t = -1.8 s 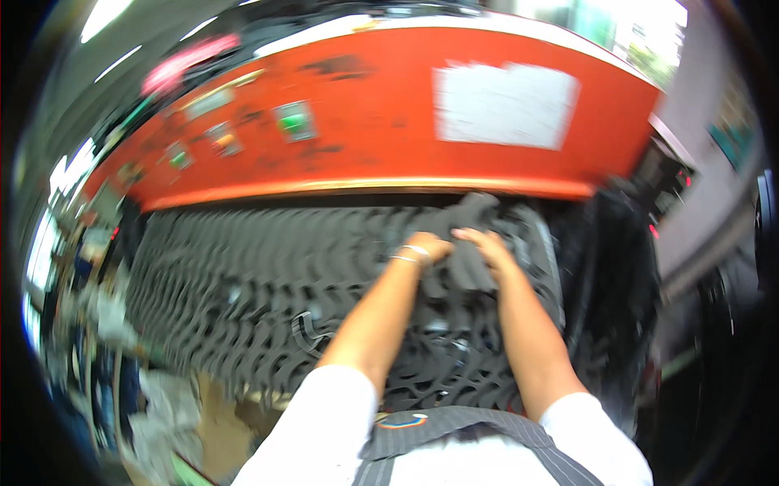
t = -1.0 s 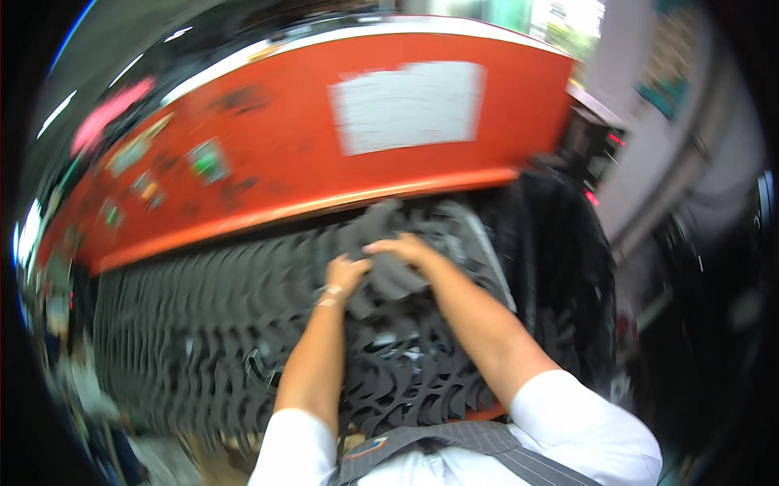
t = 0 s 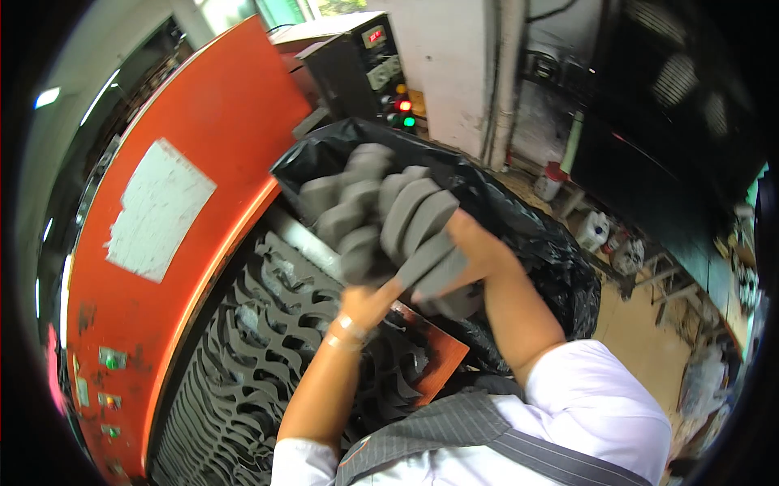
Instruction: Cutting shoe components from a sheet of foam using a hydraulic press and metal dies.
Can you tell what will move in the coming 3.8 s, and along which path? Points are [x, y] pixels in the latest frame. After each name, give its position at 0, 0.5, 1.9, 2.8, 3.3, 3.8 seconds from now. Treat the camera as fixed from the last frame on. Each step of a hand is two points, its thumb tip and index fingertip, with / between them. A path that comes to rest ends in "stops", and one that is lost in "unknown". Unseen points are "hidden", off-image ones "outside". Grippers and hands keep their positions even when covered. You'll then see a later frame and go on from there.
bunch of grey foam pieces: hidden hidden [239, 367] [229, 375] [224, 379] [221, 383]
left hand: [398, 293]/[379, 267] [348, 263]/[342, 251] [207, 401]/[194, 402] [191, 393]/[183, 393] [208, 398]/[204, 406] [215, 408]/[207, 414]
right hand: [426, 304]/[400, 205] [356, 216]/[355, 196] [224, 369]/[230, 340] [149, 432]/[151, 429] [210, 385]/[217, 350] [215, 391]/[216, 357]

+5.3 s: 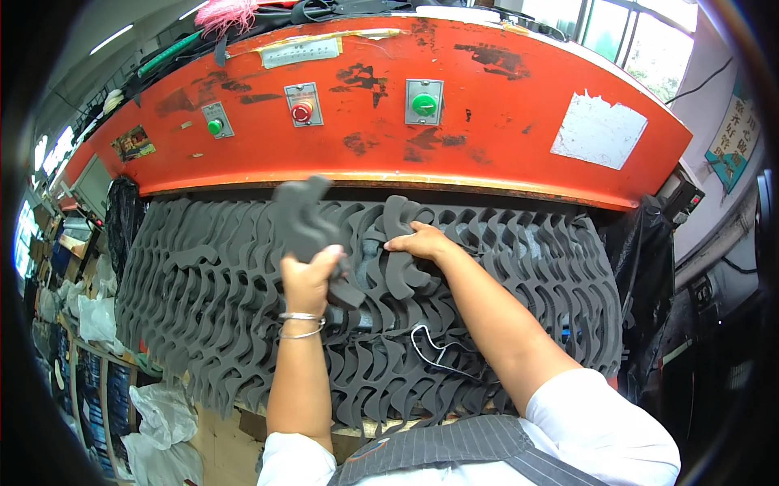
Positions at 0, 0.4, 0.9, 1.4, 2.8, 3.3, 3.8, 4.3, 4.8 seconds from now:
bunch of grey foam pieces: [400, 249] [380, 255] [535, 228] [629, 298] hidden hidden hidden hidden hidden
small stack of grey foam pieces: [309, 233] [365, 236] hidden hidden hidden hidden hidden hidden hidden
large black plastic bag: [640, 286] [640, 286] [640, 286] [640, 286] [616, 350] [652, 330] [633, 303] stops
left hand: [326, 252]/[329, 253] [374, 255]/[368, 254] [364, 251]/[343, 243] [360, 250]/[349, 242] [571, 352]/[569, 333] [618, 374]/[618, 369] [572, 450]/[564, 447] outside [259, 479]/[264, 470]
right hand: [383, 250]/[409, 227] [372, 247]/[389, 228] [540, 222]/[540, 204] [615, 309]/[631, 291] [556, 454]/[544, 479] [601, 459]/[603, 456] [694, 347]/[694, 339] [333, 231]/[334, 215] [340, 238]/[364, 217]

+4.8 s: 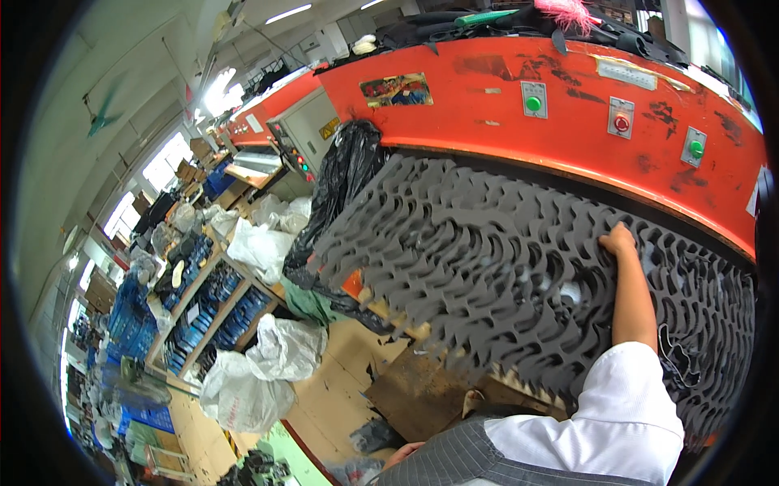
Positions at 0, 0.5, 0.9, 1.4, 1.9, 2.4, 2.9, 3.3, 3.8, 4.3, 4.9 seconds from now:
bunch of grey foam pieces: hidden hidden [657, 298] [560, 269] [477, 223] [500, 224] [609, 240] [598, 236] [649, 275] [586, 220] [585, 230]
bunch of grey foam pieces: hidden hidden hidden hidden [395, 160] [420, 178] [337, 178] [397, 171] [417, 179] [392, 186] [411, 176]
left hand: [418, 445]/[425, 437] [365, 293]/[371, 291] [413, 184]/[416, 182] [426, 190]/[419, 185] [402, 173]/[399, 172] [417, 187]/[412, 185] [343, 169]/[342, 174] [409, 167]/[409, 173] [431, 184]/[426, 188] [402, 179]/[398, 174] [423, 174]/[423, 177]
right hand: [601, 241]/[619, 228] [623, 239]/[634, 229] [639, 304]/[662, 288] [535, 278]/[555, 261] [466, 243]/[481, 226] [480, 234]/[499, 215] [602, 225]/[618, 240] [593, 228]/[606, 239] [657, 267]/[657, 262] [579, 208]/[595, 216] [570, 221]/[587, 228]

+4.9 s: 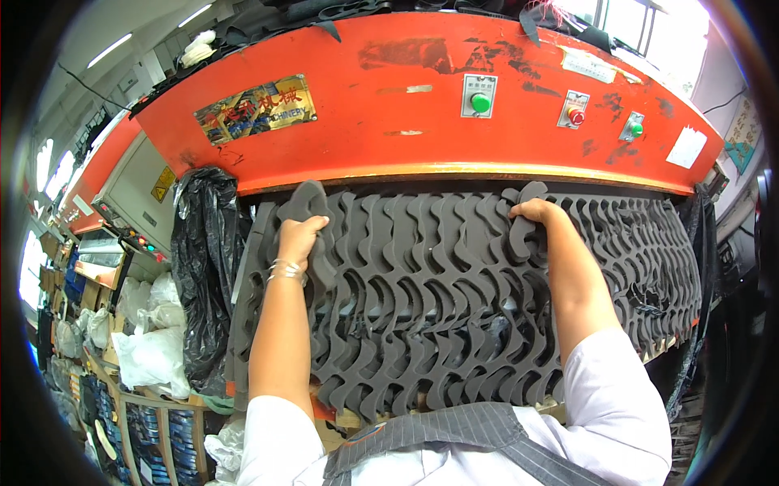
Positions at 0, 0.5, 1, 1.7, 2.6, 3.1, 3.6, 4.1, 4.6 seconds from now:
bunch of grey foam pieces: [526, 221] [563, 238] [544, 235] [504, 222] [618, 284] [629, 305] [625, 259] [485, 223] [579, 249]
bunch of grey foam pieces: [308, 228] [348, 218] [346, 218] [258, 268] [380, 220] [373, 221] [369, 225] [330, 269] [358, 261]
left hand: [326, 221]/[323, 224] [358, 224]/[338, 220] [352, 226]/[342, 223] [273, 251]/[273, 239] [389, 216]/[377, 218] [374, 220]/[364, 220] [371, 215]/[350, 214] [354, 261]/[345, 252] [352, 264]/[342, 252]
right hand: [512, 218]/[523, 217] [558, 223]/[556, 225] [530, 220]/[539, 214] [494, 220]/[497, 227] [614, 303]/[631, 251] [657, 302]/[653, 267] [640, 226]/[615, 187] [470, 209]/[474, 218] [549, 215]/[544, 215]

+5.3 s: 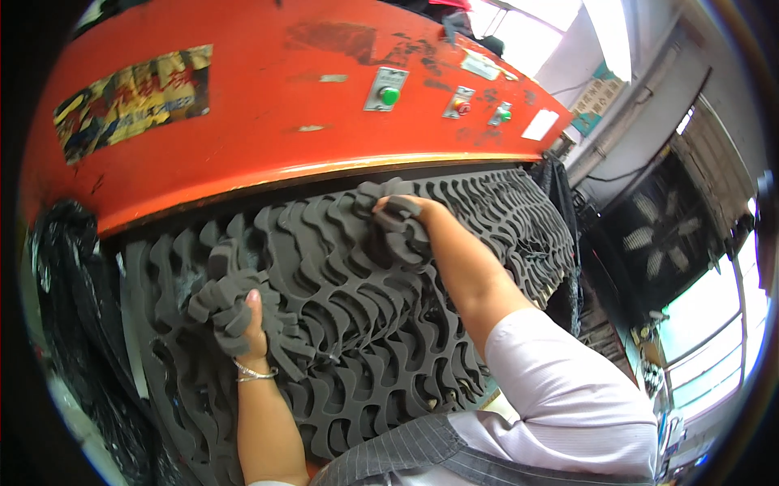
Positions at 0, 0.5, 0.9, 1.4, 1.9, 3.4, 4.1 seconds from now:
bunch of grey foam pieces: [396, 222] [398, 225] [582, 325] [604, 388] [609, 373] hidden hidden
bunch of grey foam pieces: [237, 310] [219, 305] [264, 299] [559, 207] hidden hidden hidden
large black plastic bag: [560, 219] [560, 219] [560, 219] [560, 219] [560, 219] [573, 222] [587, 208]
left hand: [258, 290]/[252, 278] [230, 292]/[223, 281] [270, 290]/[258, 277] [563, 213]/[554, 204] [635, 270]/[636, 278] [594, 275]/[593, 274] [543, 375]/[534, 369]
right hand: [390, 201]/[386, 211] [389, 211]/[384, 218] [568, 321]/[552, 319] [593, 381]/[582, 376] [618, 412]/[609, 409] [566, 247]/[565, 249] [558, 191]/[551, 184]

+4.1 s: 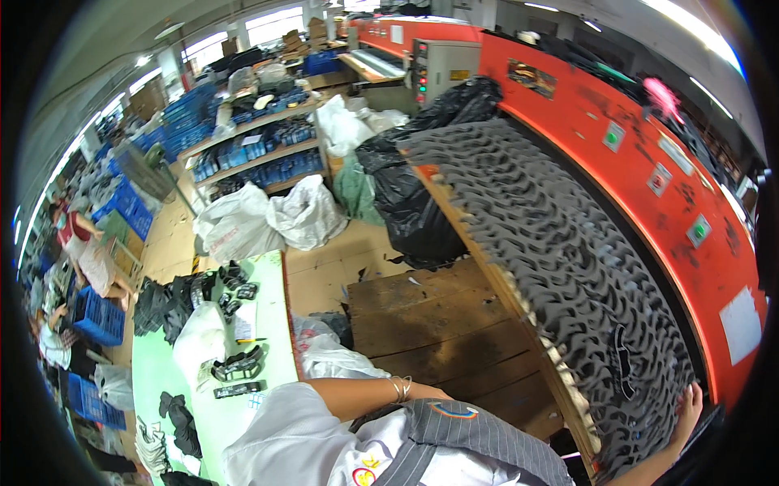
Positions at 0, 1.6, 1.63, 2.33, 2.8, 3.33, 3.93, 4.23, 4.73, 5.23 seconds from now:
stack of curved grey foam pieces: hidden hidden hidden [571, 228] [613, 213] [564, 210] [581, 213] [570, 173] [573, 183] [574, 238]
stack of curved grey foam pieces: hidden hidden hidden [538, 180] [538, 161] [523, 134] [544, 187] [544, 184] [540, 171] [510, 185]
left hand: [455, 409]/[462, 414] [517, 159]/[519, 161] [526, 162]/[528, 163] [541, 184]/[532, 182] [538, 168]/[535, 166] [525, 137]/[526, 140] [551, 190]/[540, 186] [552, 195]/[546, 192] [540, 175]/[544, 168] [504, 192]/[506, 182]
right hand: [689, 390]/[692, 384] [563, 226]/[572, 235] [562, 226]/[571, 235] [566, 214]/[585, 235] [616, 210]/[614, 214] [559, 199]/[572, 219] [591, 205]/[593, 205] [565, 166]/[572, 170] [562, 186]/[558, 192] [558, 191]/[564, 200]

